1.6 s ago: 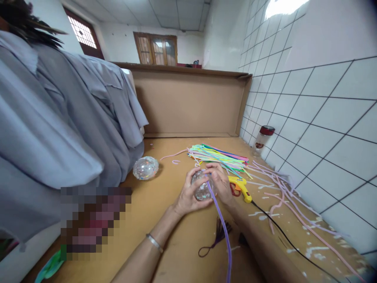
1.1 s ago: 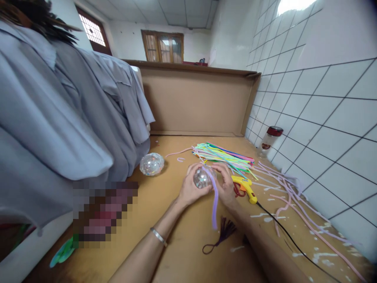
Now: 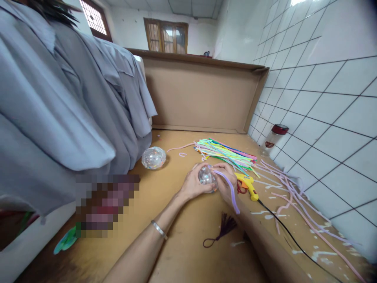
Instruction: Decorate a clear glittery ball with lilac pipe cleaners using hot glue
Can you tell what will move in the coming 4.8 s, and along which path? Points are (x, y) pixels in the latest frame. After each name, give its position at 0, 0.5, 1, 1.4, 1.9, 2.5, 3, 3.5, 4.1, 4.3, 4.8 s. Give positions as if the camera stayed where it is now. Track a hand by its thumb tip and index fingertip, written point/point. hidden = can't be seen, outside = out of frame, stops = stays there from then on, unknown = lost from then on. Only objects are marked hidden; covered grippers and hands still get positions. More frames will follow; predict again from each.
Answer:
lilac pipe cleaner: (229, 183) (233, 177) (231, 172) (227, 173) (217, 161) (208, 160) (206, 160) (212, 160) (215, 163) (223, 167) (220, 163)
yellow hot glue gun: (248, 184) (248, 184) (248, 184) (248, 184) (248, 184) (241, 179) (245, 171) (233, 166) (230, 165) stops
left hand: (214, 186)/(210, 166) (214, 186)/(209, 165) (213, 186)/(209, 166) (212, 185)/(208, 167) (208, 181)/(203, 165) (208, 179)/(201, 165) (208, 179)/(201, 165) (208, 181)/(203, 165) stops
right hand: (214, 173)/(209, 172) (215, 170)/(212, 170) (215, 170)/(211, 172) (215, 171)/(212, 171) (212, 173)/(215, 158) (238, 180)/(247, 185) (244, 174)/(251, 174) (233, 171)/(238, 167) (232, 172)/(236, 168) stops

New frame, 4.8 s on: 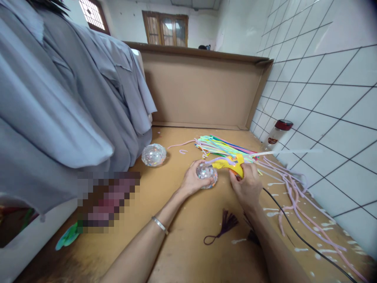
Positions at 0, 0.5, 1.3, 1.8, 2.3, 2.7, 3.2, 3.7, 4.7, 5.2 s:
yellow hot glue gun: (231, 164) (231, 163) (231, 163) (231, 163) (231, 163) (232, 163) (232, 163) (231, 163) (240, 167) (238, 172)
right hand: (233, 169)/(237, 165) (233, 170)/(236, 165) (233, 170)/(236, 166) (233, 170)/(236, 166) (233, 170)/(236, 166) (233, 170)/(237, 166) (233, 170)/(236, 166) (234, 170)/(236, 166) (238, 171)/(244, 170) (238, 175)/(247, 177)

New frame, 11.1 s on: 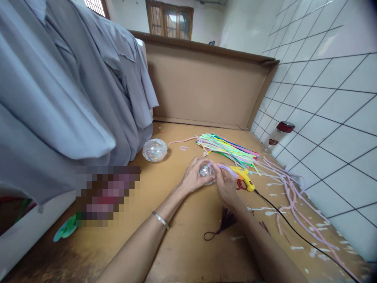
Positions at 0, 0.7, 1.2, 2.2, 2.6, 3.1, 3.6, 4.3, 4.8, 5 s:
lilac pipe cleaner: (226, 168) (227, 170) (185, 147) (194, 141) (202, 144) (204, 150) (207, 155) (218, 163) (229, 168) (227, 167)
left hand: (213, 177)/(211, 163) (212, 179)/(209, 163) (209, 167)/(198, 155) (205, 160)/(200, 157) (210, 175)/(201, 156) (212, 176)/(203, 158) (212, 177)/(204, 158) (213, 178)/(206, 159) stops
right hand: (215, 167)/(210, 168) (214, 166)/(208, 165) (202, 177)/(209, 152) (197, 182)/(209, 153) (197, 181)/(209, 153) (200, 181)/(208, 156) (202, 184)/(208, 158) (212, 167)/(210, 157) (220, 164)/(211, 168) (222, 167)/(211, 170)

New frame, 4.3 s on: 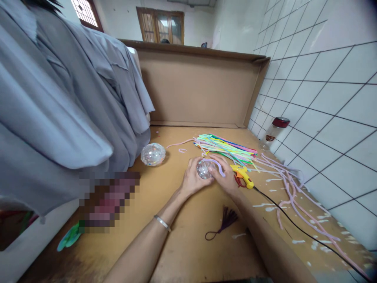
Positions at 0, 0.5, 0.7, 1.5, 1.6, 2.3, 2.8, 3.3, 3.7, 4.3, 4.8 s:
lilac pipe cleaner: (215, 163) (226, 167) (223, 166) (196, 145) (197, 153) (199, 155) (195, 152) (202, 155) (211, 158) (213, 158) (214, 157)
yellow hot glue gun: (242, 174) (242, 174) (242, 174) (242, 174) (242, 174) (245, 163) (241, 154) (227, 158) stops
right hand: (209, 167)/(207, 157) (216, 164)/(208, 168) (218, 167)/(208, 170) (209, 170)/(204, 158) (214, 168)/(210, 157) (244, 168)/(247, 169) (236, 159)/(242, 159) (228, 165)/(232, 162) stops

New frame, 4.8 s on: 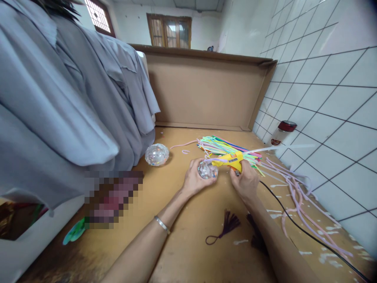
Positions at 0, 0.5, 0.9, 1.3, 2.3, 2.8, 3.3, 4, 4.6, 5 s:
lilac pipe cleaner: (217, 160) (218, 160) (217, 161) (220, 162) (221, 163) (221, 162) (215, 160) (212, 159) (210, 157) (209, 157)
yellow hot glue gun: (231, 160) (231, 160) (231, 160) (232, 160) (233, 159) (232, 160) (241, 160) (238, 172) (252, 172) (255, 176)
right hand: (233, 168)/(235, 164) (234, 168)/(235, 164) (234, 169)/(235, 165) (234, 168)/(236, 163) (235, 168)/(236, 164) (234, 169)/(236, 164) (238, 167)/(242, 168) (238, 177)/(244, 175) (249, 177)/(256, 178) (252, 179)/(259, 184)

